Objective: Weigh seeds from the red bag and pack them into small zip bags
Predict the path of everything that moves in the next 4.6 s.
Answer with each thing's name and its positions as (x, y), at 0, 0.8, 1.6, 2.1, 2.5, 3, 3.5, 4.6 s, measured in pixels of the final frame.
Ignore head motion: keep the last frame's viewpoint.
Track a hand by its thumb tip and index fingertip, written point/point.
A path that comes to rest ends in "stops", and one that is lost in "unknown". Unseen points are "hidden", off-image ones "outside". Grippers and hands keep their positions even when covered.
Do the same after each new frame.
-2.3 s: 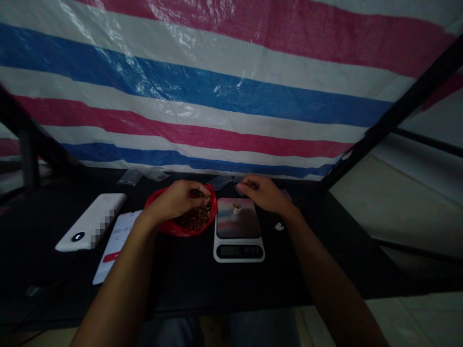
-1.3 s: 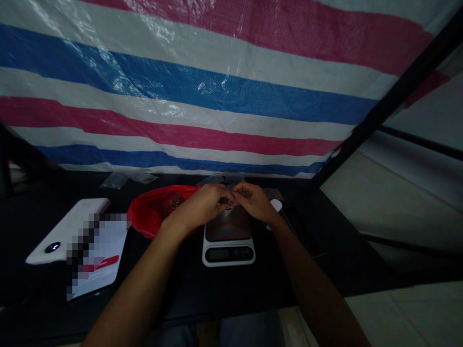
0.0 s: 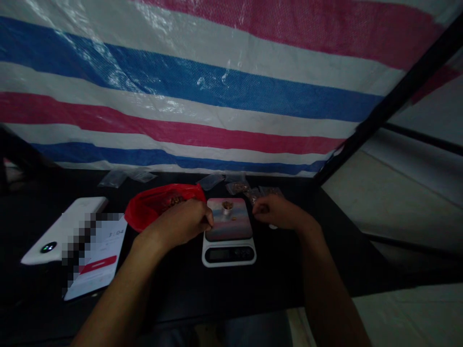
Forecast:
left hand: (207, 225)/(214, 230) (192, 206)/(200, 209) (187, 222)/(198, 214) (194, 219)/(201, 221) (189, 209)/(198, 210) (227, 202)/(234, 208) (227, 204)/(236, 206) (203, 205)/(208, 206)
right hand: (258, 218)/(254, 220) (230, 203)/(227, 203) (235, 196)/(230, 198) (235, 198)/(229, 199) (236, 197)/(231, 197) (236, 200)/(231, 198) (234, 203)/(232, 203) (233, 203)/(229, 203)

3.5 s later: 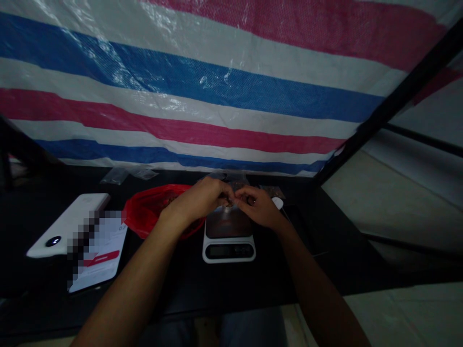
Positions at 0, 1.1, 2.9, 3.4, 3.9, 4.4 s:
left hand: (228, 202)/(236, 204) (204, 203)/(209, 204) unknown
right hand: (234, 201)/(232, 201) (234, 201)/(229, 201) (238, 195)/(234, 194) stops

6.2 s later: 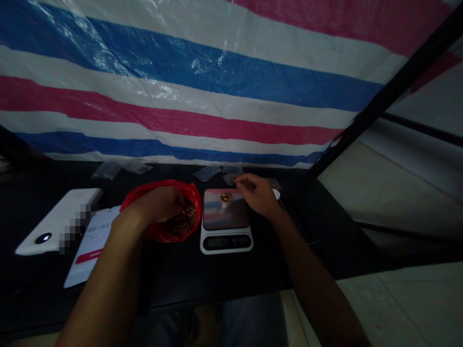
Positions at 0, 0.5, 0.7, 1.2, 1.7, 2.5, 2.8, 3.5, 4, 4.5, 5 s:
right hand: (238, 185)/(234, 184) (238, 185)/(233, 185) (239, 185)/(233, 185) (235, 187)/(232, 186) (230, 194)/(228, 194) (235, 199)/(232, 199) (236, 188)/(236, 191) (245, 177)/(241, 177) (226, 181)/(221, 180) (226, 180)/(224, 182) (228, 191)/(223, 193)

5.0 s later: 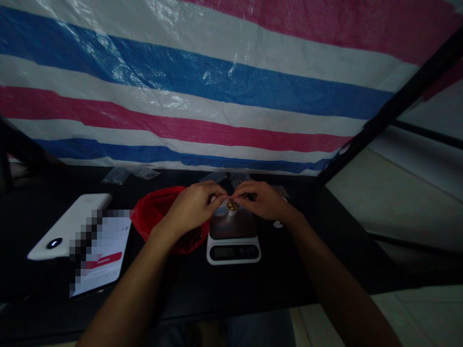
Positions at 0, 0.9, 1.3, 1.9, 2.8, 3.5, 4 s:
small clear plastic cup: (233, 207) (233, 207) (233, 207) (233, 207) (233, 205) (238, 190) (241, 171)
small clear zip bag: (239, 175) (236, 173) (223, 171) (215, 187) (218, 204) (215, 197) (213, 190)
left hand: (225, 196)/(229, 200) (216, 185)/(216, 189) (229, 188)/(222, 159) (224, 197)/(222, 178) (224, 214)/(225, 199) (228, 205)/(226, 192) (225, 196)/(226, 182)
right hand: (235, 199)/(230, 201) (246, 173)/(245, 177) (237, 173)/(237, 176) (223, 200)/(220, 187) (234, 216)/(229, 202) (235, 200)/(225, 191) (238, 186)/(229, 167)

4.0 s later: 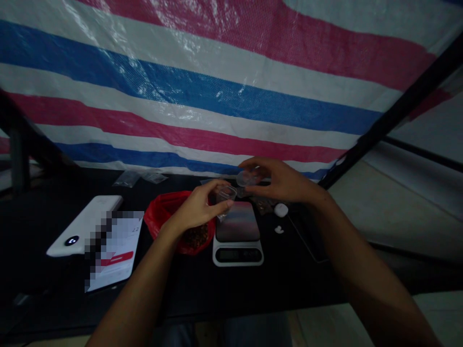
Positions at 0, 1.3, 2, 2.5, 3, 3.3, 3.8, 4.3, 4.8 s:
small clear plastic cup: (248, 178) (238, 220) stops
left hand: (233, 201)/(232, 188) (195, 220)/(202, 219) (202, 221)/(207, 226) (228, 209)/(233, 210) (238, 219)/(246, 219) (239, 214)/(247, 215) (227, 225)/(230, 227) (228, 227)/(231, 227) (233, 216)/(233, 219)
right hand: (245, 192)/(237, 175) (236, 189)/(235, 189) (252, 189)/(249, 191) stops

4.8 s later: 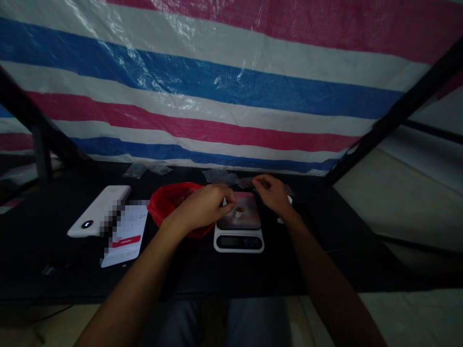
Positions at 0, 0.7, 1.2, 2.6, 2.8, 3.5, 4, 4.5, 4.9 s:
left hand: (233, 205)/(234, 208) (201, 221)/(208, 215) (201, 211)/(208, 217) (241, 202)/(244, 202) (226, 210)/(227, 210) (241, 202)/(244, 202) (203, 216)/(209, 214) (205, 211)/(211, 211) (208, 208)/(213, 211)
right hand: (254, 181)/(251, 182) (302, 213)/(304, 200) (267, 184)/(262, 178) (257, 183)/(253, 181) (254, 188)/(250, 188) (248, 190)/(245, 191) (250, 191)/(245, 194) (246, 195)/(241, 197) (245, 195)/(241, 197)

